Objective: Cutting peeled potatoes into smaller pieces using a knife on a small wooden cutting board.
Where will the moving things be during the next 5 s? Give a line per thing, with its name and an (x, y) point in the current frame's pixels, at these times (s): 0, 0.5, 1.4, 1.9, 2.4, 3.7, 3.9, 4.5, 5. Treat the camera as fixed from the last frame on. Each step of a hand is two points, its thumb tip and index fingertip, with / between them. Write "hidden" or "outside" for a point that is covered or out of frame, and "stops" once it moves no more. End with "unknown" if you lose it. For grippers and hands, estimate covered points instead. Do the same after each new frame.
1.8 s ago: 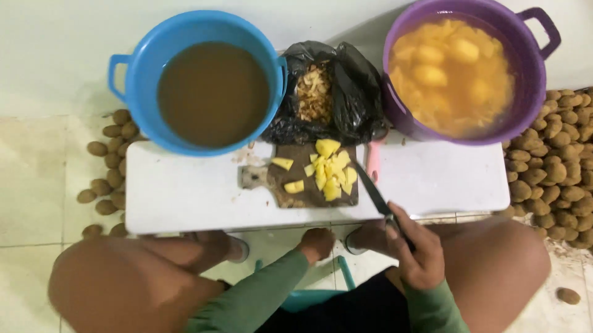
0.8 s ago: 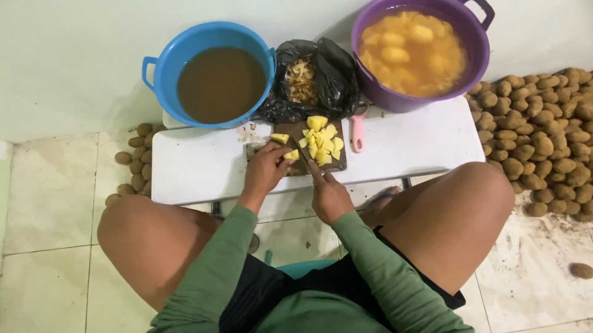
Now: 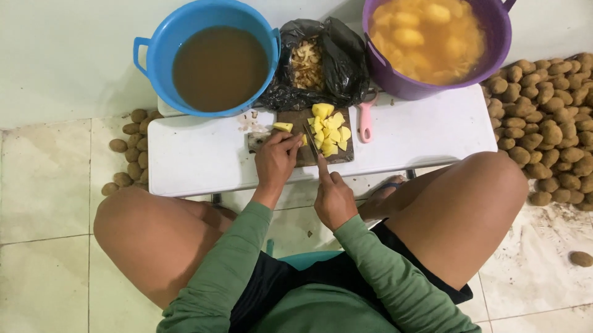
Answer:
kitchen knife with dark handle: (317, 155) (316, 155) (310, 151) (319, 171) (319, 158) (317, 173) (320, 172) (314, 162) (308, 157)
right hand: (325, 185)/(322, 155) (321, 188)/(319, 158) (316, 184)/(313, 153) (331, 208)/(324, 173) (327, 194)/(324, 161) (331, 208)/(323, 176) (333, 205)/(325, 174) (323, 196)/(319, 165) (314, 193)/(312, 158)

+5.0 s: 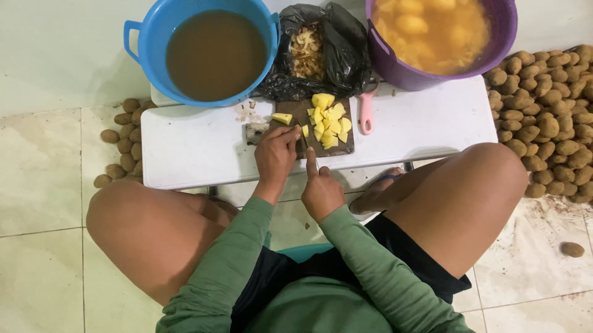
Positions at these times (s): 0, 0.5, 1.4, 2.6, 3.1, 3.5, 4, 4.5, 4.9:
kitchen knife with dark handle: (309, 149) (316, 167) (308, 150) (312, 156) (305, 151) (313, 169) (310, 158) (306, 151) (313, 168)
right hand: (314, 186)/(313, 151) (331, 205)/(323, 171) (315, 186)/(312, 151) (322, 192)/(317, 158) (312, 188)/(310, 153) (327, 208)/(320, 172) (320, 194)/(316, 161) (314, 186)/(310, 153) (326, 205)/(318, 171)

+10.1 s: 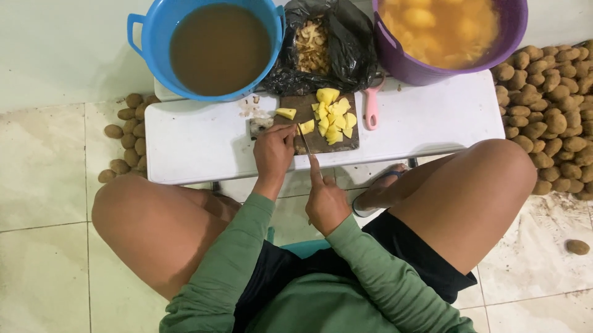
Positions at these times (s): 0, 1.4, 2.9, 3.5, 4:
right hand: (317, 189)/(314, 157) (314, 192)/(312, 155) (311, 188)/(310, 152) (319, 204)/(318, 165) (314, 191)/(311, 157)

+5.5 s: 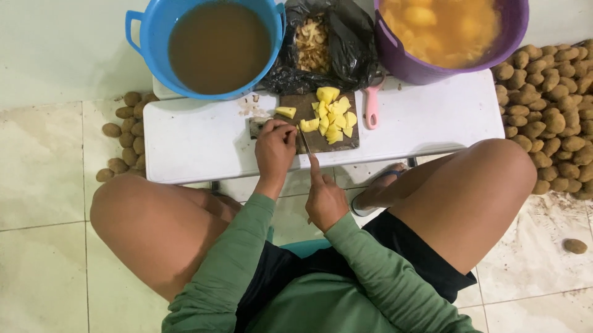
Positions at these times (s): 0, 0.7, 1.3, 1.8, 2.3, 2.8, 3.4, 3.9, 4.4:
kitchen knife with dark handle: (309, 154) (312, 152) (318, 148) (320, 145) (310, 144) (308, 142) (306, 142) (317, 152) (311, 147)
tapered peeled potato wedge: (286, 112) (288, 111) (293, 121) (295, 127) (297, 125) stops
left hand: (293, 130)/(293, 129) (286, 120)/(285, 104) (289, 128)/(293, 120) (292, 129)/(293, 122) (293, 126)/(296, 119) stops
right hand: (316, 188)/(314, 156) (320, 179)/(318, 151) (321, 168)/(322, 149) (323, 171)/(325, 142) (315, 174)/(314, 145) (314, 176)/(313, 145) (312, 180)/(310, 143) (325, 187)/(321, 153) (317, 181)/(315, 148)

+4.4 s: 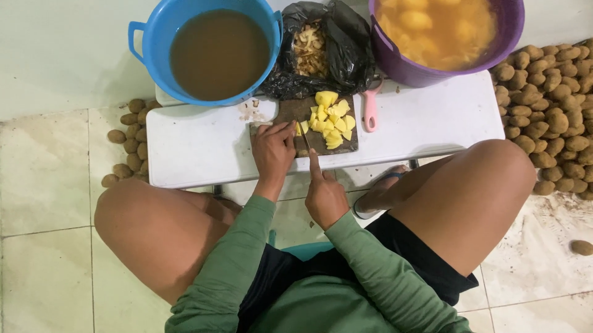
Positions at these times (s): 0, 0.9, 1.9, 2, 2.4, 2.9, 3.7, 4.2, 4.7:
right hand: (316, 184)/(314, 151) (312, 184)/(309, 150) (318, 185)/(314, 153) (316, 186)/(312, 153) (314, 185)/(311, 152) (311, 180)/(308, 149) (316, 185)/(313, 155) (309, 186)/(307, 151) (324, 196)/(318, 164)

